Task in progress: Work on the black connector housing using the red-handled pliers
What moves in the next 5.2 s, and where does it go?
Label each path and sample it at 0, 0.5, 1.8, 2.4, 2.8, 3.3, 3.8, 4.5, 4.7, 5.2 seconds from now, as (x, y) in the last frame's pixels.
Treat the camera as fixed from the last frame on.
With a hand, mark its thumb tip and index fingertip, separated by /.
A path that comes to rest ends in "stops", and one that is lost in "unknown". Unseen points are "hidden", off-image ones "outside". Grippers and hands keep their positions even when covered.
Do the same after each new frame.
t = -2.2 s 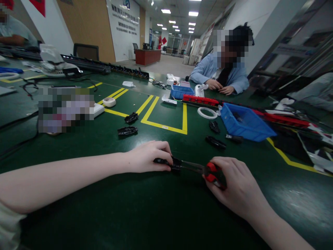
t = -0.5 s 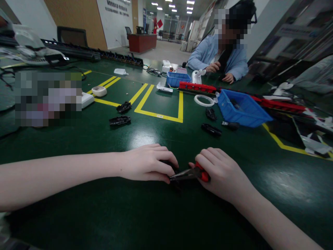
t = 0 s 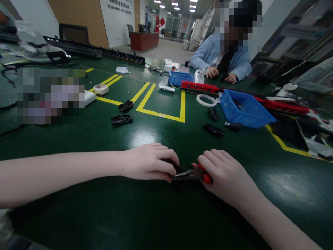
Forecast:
left hand: (169, 178)/(173, 176) (167, 183)/(173, 178) (174, 179)/(170, 169) (174, 179)/(168, 168) stops
right hand: (197, 162)/(201, 170) (201, 166)/(200, 172) (206, 172)/(204, 173) (199, 174)/(204, 175) (197, 175)/(202, 176) (199, 174)/(204, 176) (197, 175)/(202, 177) (198, 175)/(205, 178) (196, 175)/(201, 176) (194, 174)/(201, 176)

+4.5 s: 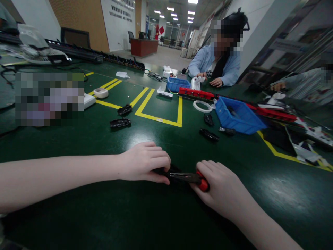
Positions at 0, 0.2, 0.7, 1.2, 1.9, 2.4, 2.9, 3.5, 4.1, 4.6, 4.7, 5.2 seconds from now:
red-handled needle-nose pliers: (199, 179) (196, 179) (197, 179) (196, 179) (203, 169) (201, 160) (199, 161) (197, 156) (195, 162) (193, 165) stops
black connector housing: (169, 172) (168, 171) (168, 170) (169, 173) (169, 166) (169, 166) (168, 160) (167, 154) (165, 154) (162, 153) stops
left hand: (170, 183)/(164, 171) (170, 183)/(164, 171) (169, 181)/(164, 171) (170, 179)/(173, 170) (167, 168)/(171, 160) (165, 168)/(170, 162) (163, 162)/(166, 161) (163, 158)/(165, 158) (163, 156)/(163, 157) (162, 158)/(163, 159) (161, 157)/(163, 158) (163, 155)/(164, 157)
right hand: (193, 179)/(200, 181) (191, 178)/(196, 180) (190, 178)/(196, 180) (190, 178)/(197, 180) (191, 170)/(206, 167) (202, 162)/(200, 158) (202, 173)/(202, 152) (200, 165)/(202, 153) (199, 170)/(197, 155) (197, 174)/(195, 159) stops

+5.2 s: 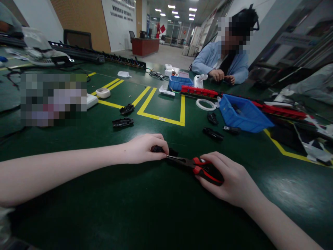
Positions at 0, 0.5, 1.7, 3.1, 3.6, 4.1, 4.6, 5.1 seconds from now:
black connector housing: (163, 151) (164, 151) (163, 152) (165, 152) (166, 152) (167, 153) stops
left hand: (166, 155)/(167, 156) (165, 156)/(166, 157) (162, 159)/(168, 148) (165, 157)/(170, 149) (166, 158)/(171, 149) (166, 158)/(171, 149) (164, 157)/(173, 153) (164, 157)/(173, 153)

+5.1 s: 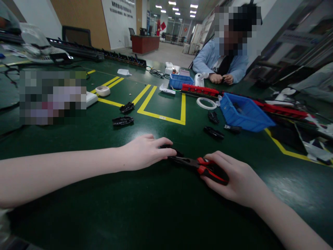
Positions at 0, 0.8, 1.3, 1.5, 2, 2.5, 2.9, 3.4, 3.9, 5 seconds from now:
right hand: (205, 174)/(202, 160) (207, 171)/(205, 161) (208, 174)/(209, 162) (209, 174)/(209, 161) (206, 173)/(206, 162) (207, 174)/(208, 161) (207, 174)/(207, 161) (205, 173)/(206, 161) (205, 174)/(205, 160) (206, 174)/(206, 163)

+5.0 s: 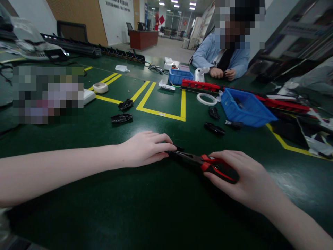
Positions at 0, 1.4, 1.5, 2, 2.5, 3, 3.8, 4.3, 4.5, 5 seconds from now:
left hand: (166, 154)/(175, 150) (167, 158)/(168, 154) stops

